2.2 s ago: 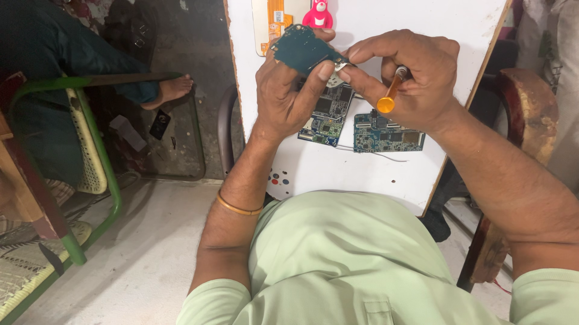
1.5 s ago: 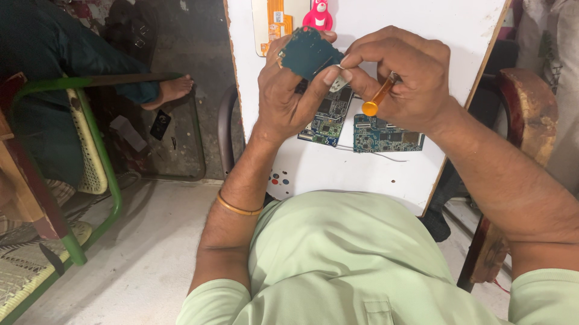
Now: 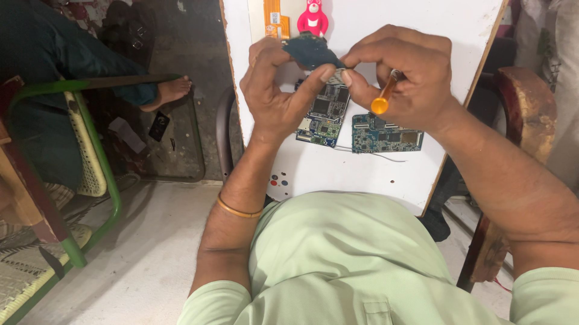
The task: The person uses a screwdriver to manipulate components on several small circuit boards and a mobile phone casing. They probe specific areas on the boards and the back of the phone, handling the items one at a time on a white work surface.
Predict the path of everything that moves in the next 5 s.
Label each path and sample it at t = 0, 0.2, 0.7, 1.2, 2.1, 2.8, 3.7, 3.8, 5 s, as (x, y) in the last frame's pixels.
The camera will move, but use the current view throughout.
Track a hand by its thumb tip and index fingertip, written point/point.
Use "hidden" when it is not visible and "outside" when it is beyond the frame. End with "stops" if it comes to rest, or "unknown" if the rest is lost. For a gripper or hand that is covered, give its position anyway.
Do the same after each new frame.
narrow teal phone circuit board: (314, 54) (314, 46) (268, 47) (345, 125) (333, 124) (348, 143) (355, 142) (355, 141) (350, 151)
orange precision screwdriver: (387, 90) (380, 101) (390, 95) (394, 121) (424, 194) (418, 178) (407, 172) (406, 172) (430, 168)
left hand: (329, 68)/(309, 52) (327, 65)/(301, 17) (264, 56)/(293, 27) (328, 115)/(364, 126) (326, 136)/(345, 105) (336, 148)/(352, 113) (346, 150)/(351, 120) (348, 149)/(352, 119) (347, 156)/(346, 149)
right hand: (347, 74)/(350, 60) (339, 82)/(343, 63) (339, 86)/(349, 51) (360, 119)/(362, 111) (421, 190)/(384, 185) (419, 182)/(403, 153) (390, 164)/(386, 148) (389, 164)/(384, 149) (431, 167)/(414, 153)

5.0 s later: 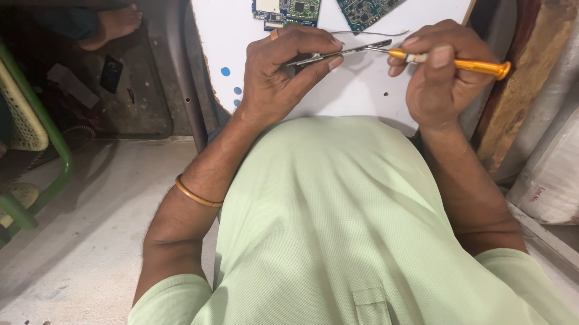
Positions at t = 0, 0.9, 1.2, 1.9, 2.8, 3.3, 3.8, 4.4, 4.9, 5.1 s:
narrow teal phone circuit board: (339, 53) (321, 43) (321, 45) (326, 63) (315, 60) (337, 56) (334, 52) (352, 69) stops
orange precision screwdriver: (439, 61) (422, 69) (412, 74) (420, 61) (384, 75) (412, 55) (398, 50) (425, 53) (424, 48) (428, 51)
left hand: (335, 61)/(334, 50) (321, 37)/outside (322, 39)/outside (326, 66)/(323, 50) (309, 52)/(305, 43) (326, 55)/(318, 56) (323, 55)/(319, 41) unknown
right hand: (442, 55)/(417, 48) (407, 60)/(389, 54) (393, 60)/(381, 59) (401, 55)/(390, 40) (355, 68)/(357, 51) (379, 43)/(375, 33) (370, 51)/(378, 36) (389, 54)/(401, 41) (390, 48)/(402, 37) (392, 50)/(405, 39)

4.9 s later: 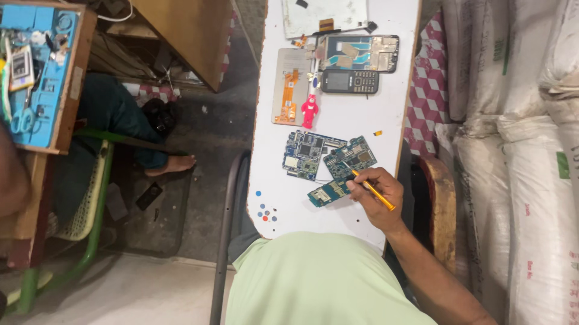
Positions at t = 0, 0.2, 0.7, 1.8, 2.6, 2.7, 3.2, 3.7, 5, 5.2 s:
narrow teal phone circuit board: (330, 191) (332, 193) (341, 185) (366, 143) (337, 141) (335, 141) (336, 159) (336, 157) (341, 146) (329, 157)
orange precision screwdriver: (371, 188) (374, 190) (384, 187) (412, 144) (383, 144) (380, 148) (373, 146) (370, 144) (377, 137) (364, 144)
left hand: (242, 129)/(225, 109) (257, 134)/(245, 113) (267, 149)/(258, 127) (314, 156)/(289, 116) (323, 161)/(318, 133) (321, 159)/(314, 132) (331, 184)/(324, 151) (332, 181)/(321, 151) (301, 161)/(297, 148) (304, 160)/(313, 153)
right hand: (352, 186)/(358, 181) (354, 187)/(361, 182) (364, 183)/(373, 179) (394, 136)/(398, 131) (364, 140)/(366, 133) (361, 143)/(364, 137) (355, 145)/(359, 139) (351, 149)/(352, 135) (357, 138)/(359, 124) (345, 149)/(344, 133)

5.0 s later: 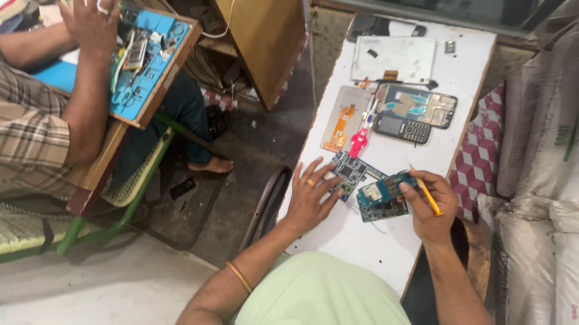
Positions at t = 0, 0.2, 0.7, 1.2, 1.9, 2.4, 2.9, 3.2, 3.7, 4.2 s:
narrow teal phone circuit board: (385, 190) (371, 198) (370, 203) (358, 185) (356, 180) (357, 179) (360, 184) (364, 188) stops
orange precision screwdriver: (425, 192) (410, 195) (400, 198) (400, 208) (387, 204) (388, 204) (396, 206) (385, 209) (411, 208) (411, 209)
left hand: (342, 193)/(342, 180) (347, 193)/(356, 189) (358, 212)/(369, 205) (351, 201)/(356, 182) (348, 193)/(354, 175) (348, 193)/(354, 176) (350, 195)/(355, 176) (353, 200)/(357, 179) (351, 199)/(358, 183) (351, 199)/(358, 183)
right hand: (404, 187)/(410, 174) (389, 194)/(392, 179) (379, 195)/(383, 181) (391, 197)/(394, 187) (373, 199)/(375, 192) (375, 196)/(376, 190) (382, 197)/(383, 193) (373, 202)/(374, 197) (398, 195)/(394, 192) (399, 196)/(395, 195)

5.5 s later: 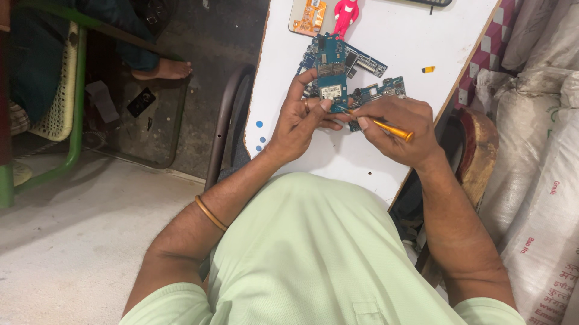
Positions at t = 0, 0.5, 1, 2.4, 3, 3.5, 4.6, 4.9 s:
narrow teal phone circuit board: (332, 73) (338, 78) (335, 75) (359, 94) (363, 114) (361, 122) (350, 115) (342, 123)
orange precision screwdriver: (378, 124) (383, 118) (405, 111) (438, 89) (416, 95) (405, 100) (395, 120) (386, 124)
left hand: (323, 101)/(320, 70) (328, 104)/(324, 74) (327, 103)/(323, 72) (334, 110)/(344, 87) (345, 122)/(353, 108) (345, 125)/(343, 125) (339, 118)/(333, 118) (335, 123)/(326, 122)
right hand: (361, 118)/(361, 112) (369, 111)/(366, 106) (386, 101)/(381, 100) (426, 79)/(421, 71) (399, 89)/(403, 82) (391, 92)/(394, 85) (374, 116)/(376, 107) (366, 123)/(367, 110)

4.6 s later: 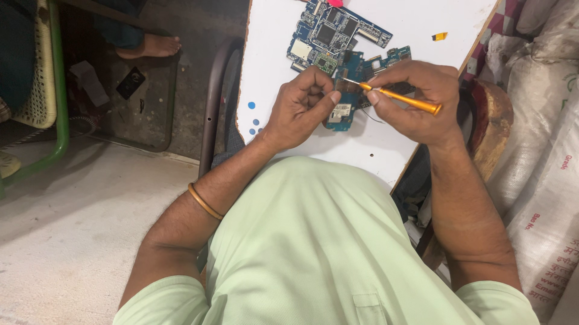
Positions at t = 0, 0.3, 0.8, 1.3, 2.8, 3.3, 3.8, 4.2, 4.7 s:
narrow teal phone circuit board: (346, 92) (338, 101) (338, 103) (336, 99) (342, 93) (343, 94) (339, 89) (338, 88) (334, 88)
orange precision screwdriver: (396, 97) (387, 101) (389, 103) (397, 91) (416, 81) (394, 94) (412, 86) (391, 97) (380, 107)
left hand: (334, 96)/(328, 97) (330, 102)/(320, 101) (332, 110)/(323, 105) (332, 92)/(343, 60) (336, 88)/(341, 68) (338, 89)/(342, 68) (330, 84)/(333, 61) (328, 82)/(331, 59) (326, 83)/(329, 57)
right hand: (373, 93)/(375, 82) (364, 101)/(365, 87) (366, 101)/(367, 89) (375, 85)/(378, 74) (396, 67)/(402, 57) (373, 84)/(379, 74) (390, 68)/(392, 61) (369, 88)/(373, 76) (362, 102)/(364, 90)

